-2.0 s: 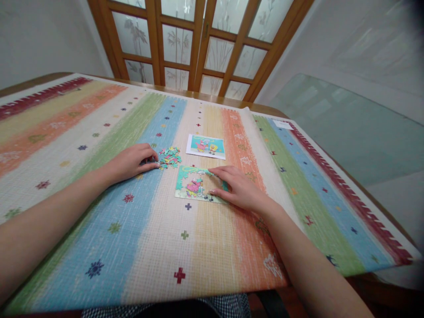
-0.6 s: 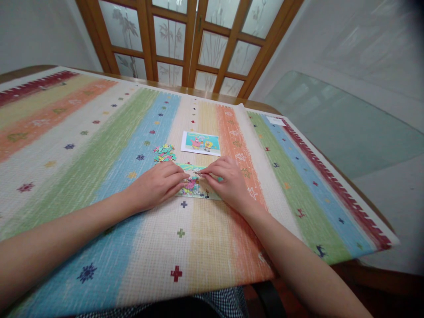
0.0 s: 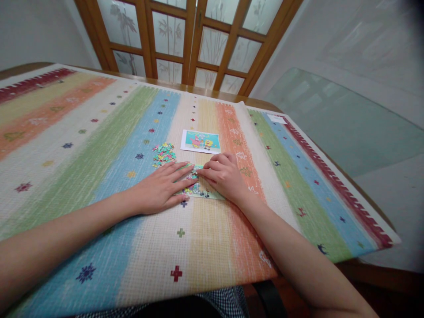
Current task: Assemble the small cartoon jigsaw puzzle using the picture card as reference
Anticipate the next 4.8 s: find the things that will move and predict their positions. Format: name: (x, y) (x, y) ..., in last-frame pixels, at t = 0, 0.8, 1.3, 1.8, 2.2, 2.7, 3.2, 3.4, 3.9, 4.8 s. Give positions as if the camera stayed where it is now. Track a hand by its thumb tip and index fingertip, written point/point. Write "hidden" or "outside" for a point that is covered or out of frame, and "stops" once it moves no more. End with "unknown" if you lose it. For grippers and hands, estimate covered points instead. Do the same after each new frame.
left hand: (188, 198)/(196, 182) (188, 199)/(196, 182) (188, 200)/(197, 182) (190, 201)/(198, 182) (190, 200)/(198, 179) (153, 150)/(158, 143) (153, 153)/(157, 147) (153, 153)/(155, 149) (164, 165)/(171, 158) (165, 162)/(165, 160)
right hand: (200, 174)/(198, 174) (200, 178)/(199, 177) (202, 177)/(199, 177) (202, 178)/(201, 179) (203, 179)/(201, 178) (206, 177)/(203, 175) (209, 177)/(204, 175) (210, 176)/(205, 174) stops

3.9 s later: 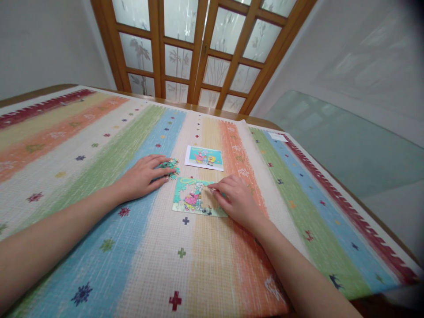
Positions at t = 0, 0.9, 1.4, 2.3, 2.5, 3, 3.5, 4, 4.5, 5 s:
small pink jigsaw piece: hidden hidden hidden hidden (173, 179) (171, 175) (176, 175) (192, 189) stops
left hand: (168, 179)/(175, 173) (169, 177)/(169, 175) (170, 179)/(168, 172) (172, 181)/(170, 175) (172, 185)/(175, 178) (171, 182)/(171, 175) (172, 181)/(175, 174) (188, 198)/(191, 187) (190, 200)/(194, 191) (191, 196)/(189, 192)
right hand: (214, 191)/(209, 190) (214, 191)/(209, 190) (214, 191)/(209, 191) (215, 191)/(209, 190) (215, 191)/(209, 190) (215, 191)/(210, 190) (213, 190)/(209, 189) (199, 192)/(196, 194) (194, 190)/(193, 198) (197, 187)/(196, 193)

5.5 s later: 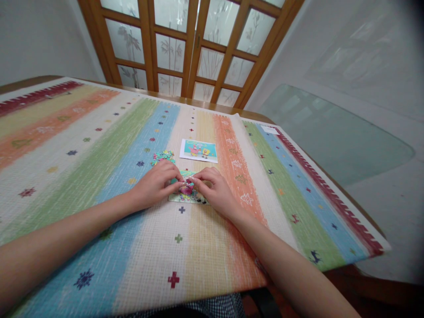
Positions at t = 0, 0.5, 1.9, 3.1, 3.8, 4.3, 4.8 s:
left hand: (185, 184)/(181, 185) (183, 176)/(178, 182) (188, 179)/(183, 180) (183, 174)/(178, 173) (184, 183)/(182, 176) (184, 180)/(181, 174) (153, 151)/(158, 148)
right hand: (191, 179)/(192, 185) (185, 188)/(184, 190) (190, 200)/(187, 198) (190, 199)/(186, 197) (190, 200)/(187, 197) (190, 194)/(188, 193) (188, 194)/(187, 192)

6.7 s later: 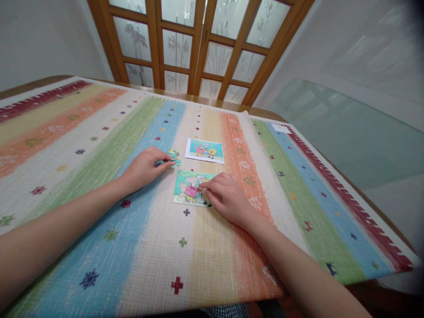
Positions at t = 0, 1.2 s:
small colourful jigsaw piece: (174, 162) (188, 180)
left hand: (173, 163)/(171, 164) (189, 179)/(183, 182)

